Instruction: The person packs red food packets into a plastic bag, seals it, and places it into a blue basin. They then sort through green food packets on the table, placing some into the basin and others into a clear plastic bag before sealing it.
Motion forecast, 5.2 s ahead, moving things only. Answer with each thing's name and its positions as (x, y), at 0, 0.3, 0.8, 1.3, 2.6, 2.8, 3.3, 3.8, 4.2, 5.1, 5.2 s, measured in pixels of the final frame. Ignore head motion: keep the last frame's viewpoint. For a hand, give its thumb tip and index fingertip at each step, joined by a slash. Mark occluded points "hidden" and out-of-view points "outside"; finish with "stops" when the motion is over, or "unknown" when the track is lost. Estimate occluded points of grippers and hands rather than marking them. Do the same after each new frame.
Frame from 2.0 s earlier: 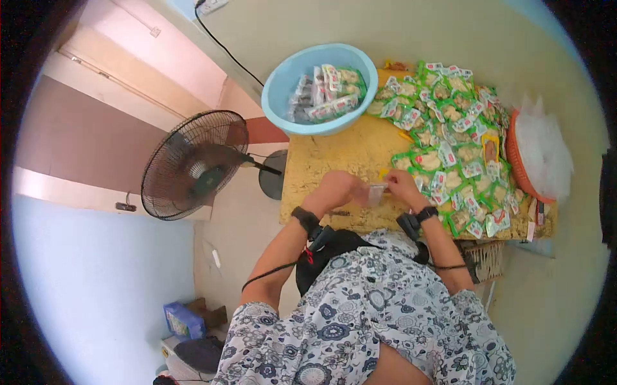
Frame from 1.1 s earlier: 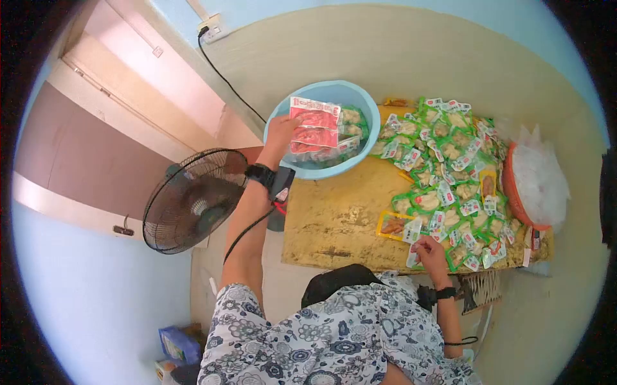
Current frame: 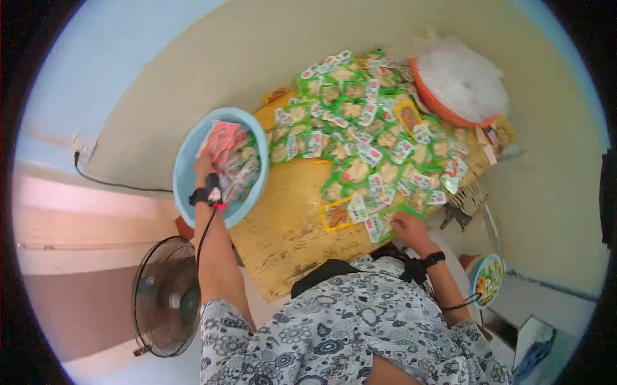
clear zip bag: hidden hidden hidden (487, 89) (333, 227) (313, 239) (299, 254) (309, 237) (287, 252) (296, 247) (303, 240)
left hand: (219, 163)/(212, 151) (208, 164)/(195, 156) (277, 214)/(277, 210) (319, 218)/(318, 214) (307, 242)/(310, 230) (287, 256)/(287, 249) (284, 264)/(286, 261) (290, 250)/(296, 249) (288, 256)/(292, 253) (304, 251)/(304, 250) (313, 249)/(313, 248)
right hand: (393, 224)/(396, 223) (397, 213)/(399, 212) (442, 143)/(442, 142) (484, 100)/(497, 92) (361, 206)/(357, 199) (339, 218)/(343, 221) (310, 243)/(317, 238) (308, 253)/(308, 243) (285, 238)/(277, 247) (325, 231)/(324, 230) (353, 225)/(350, 221)

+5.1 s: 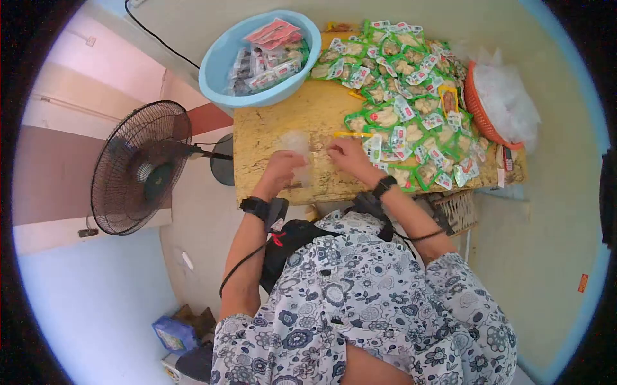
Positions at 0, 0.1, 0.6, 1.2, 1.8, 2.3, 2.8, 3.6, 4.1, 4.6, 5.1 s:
clear zip bag: (296, 154) (304, 152) (306, 150) (313, 148) (325, 145) (347, 144) (323, 130) (326, 146) (320, 147) (319, 139) (317, 135)
green food packet: hidden hidden (395, 145) (349, 137) (358, 133) (363, 133) (327, 131) (323, 144) (318, 141) (321, 130) (314, 129)
left hand: (302, 161)/(302, 160) (311, 165)/(310, 164) (306, 155)/(305, 155) (316, 151)/(315, 150) (319, 146)/(318, 147) (333, 144)/(331, 145) (358, 148)/(350, 147) (317, 179)/(324, 155) (308, 176)/(309, 166) (301, 162)/(291, 155) (307, 153)/(301, 153)
right hand: (331, 151)/(330, 151) (361, 157)/(360, 153) (391, 139)/(395, 140) (356, 138)/(361, 129) (364, 140)/(374, 139) (369, 140)/(375, 140) (347, 138)/(344, 133) (336, 155)/(339, 143) (326, 147)/(331, 141) stops

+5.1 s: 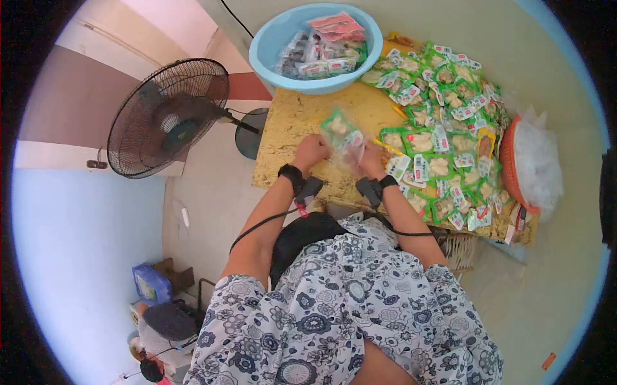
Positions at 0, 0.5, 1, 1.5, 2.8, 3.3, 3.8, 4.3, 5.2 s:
clear zip bag: (343, 138) (334, 141) (336, 141) (340, 139) (342, 129) (340, 136) (344, 145) (348, 152) (345, 154)
green food packet: (395, 140) (395, 140) (397, 139) (397, 137) (405, 162) (383, 153) (339, 156) (343, 163) (332, 159)
left hand: (329, 151)/(323, 149) (308, 154)/(303, 154) (299, 152)/(291, 140) (316, 151)/(309, 134) (380, 164)/(361, 153) (374, 160)/(366, 159) (377, 173)/(370, 170) (321, 153)/(311, 133) (328, 157)/(315, 141)
right hand: (349, 148)/(354, 148) (351, 144)/(347, 148) (401, 146)/(406, 129) (398, 144)/(400, 119) (414, 172)/(412, 171) (394, 156)/(392, 159) (361, 160)/(362, 166) (359, 162)/(364, 162) (420, 183)/(418, 180)

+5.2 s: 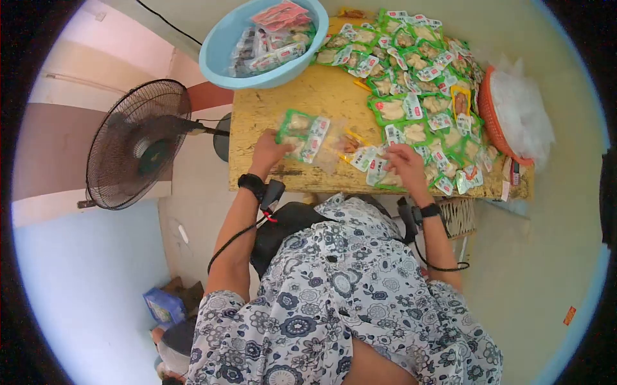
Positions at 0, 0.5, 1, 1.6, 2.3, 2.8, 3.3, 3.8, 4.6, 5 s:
clear zip bag: (310, 140) (316, 140) (311, 137) (310, 136) (311, 135) (299, 133) (299, 133) (303, 133) (303, 133) (308, 131)
green food packet: hidden hidden hidden (454, 167) (429, 134) (359, 127) (368, 130) (387, 151) (350, 143) (316, 127)
yellow food packet: (355, 151) (362, 150) (358, 98) (352, 97) stops
left hand: (292, 147)/(276, 134) (310, 134)/(298, 117) (336, 166)/(331, 147) (344, 151)/(326, 139) (358, 128)/(348, 138) (343, 126)/(345, 120) (354, 137)/(355, 120) (346, 160)/(322, 153) (331, 145)/(324, 143) (342, 149)/(340, 139)
right hand: (391, 155)/(388, 152) (366, 158)/(368, 144) (374, 99)/(377, 90) (433, 173)/(453, 154) (433, 143)/(432, 134) (396, 145)/(398, 130) (382, 144)/(380, 139) (394, 161)/(392, 160) (361, 150)/(359, 152) (334, 137)/(333, 139)

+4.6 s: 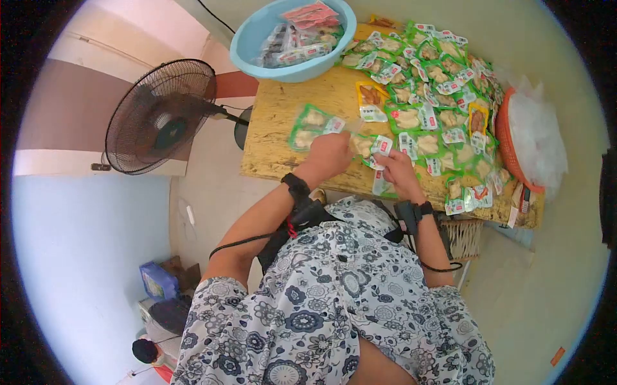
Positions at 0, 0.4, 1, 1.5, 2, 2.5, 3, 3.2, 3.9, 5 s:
clear zip bag: (324, 132) (329, 131) (349, 131) (348, 131) (344, 134) (336, 135) (337, 128) (337, 128) (336, 131) (334, 136)
green food packet: (368, 147) (336, 128) (348, 122) (346, 122) (339, 124) (334, 125) (339, 119) (339, 119) (337, 121) (334, 127)
green food packet: hidden hidden hidden hidden (489, 175) (487, 151) (384, 134) (374, 139) (397, 163) (328, 146)
left hand: (349, 146)/(343, 144) (360, 152)/(359, 143) (361, 150)/(356, 148) (357, 150)/(352, 146) (347, 152)/(342, 151) (344, 150)/(340, 146) (375, 134)/(383, 133) (366, 144)/(370, 135) (368, 158)/(351, 148) (369, 160)/(361, 151)
right hand: (377, 156)/(375, 157) (353, 140)/(352, 142) (363, 135)/(361, 138) (438, 177)/(437, 171) (486, 189)/(497, 169) (493, 165)/(498, 152) (382, 164)/(378, 147) (401, 159)/(411, 138) (410, 171)/(411, 167) (353, 144)/(345, 140)

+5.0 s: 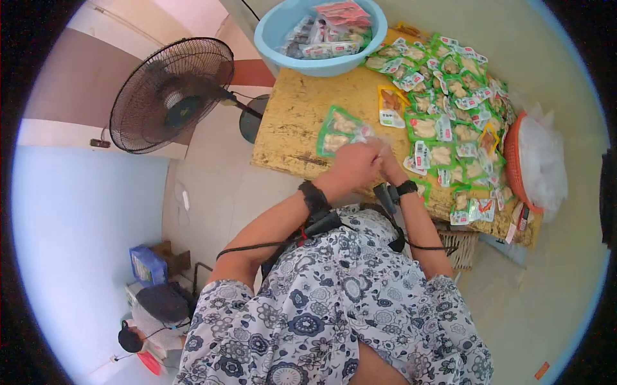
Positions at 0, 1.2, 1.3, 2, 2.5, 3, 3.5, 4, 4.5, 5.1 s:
clear zip bag: (349, 136) (359, 120) (352, 125) (350, 130) (351, 139) (355, 135) (358, 139) (365, 140) (356, 137) (356, 134)
left hand: (382, 164)/(375, 154) (331, 125)/(335, 118) (323, 132)/(328, 121) (330, 115)/(336, 111) (319, 122)/(327, 113) (321, 121)/(325, 111) (332, 126)/(333, 106) (375, 125)/(371, 117) (322, 121)/(316, 113) (322, 116)/(322, 113)
right hand: (366, 144)/(359, 140) (393, 133)/(398, 115) (390, 129)/(392, 113) (387, 128)/(389, 120) (390, 134)/(396, 130) (392, 128)/(392, 128) (392, 127)/(393, 123) (393, 128)/(393, 124) (398, 125)/(399, 122) (398, 122)/(396, 119)

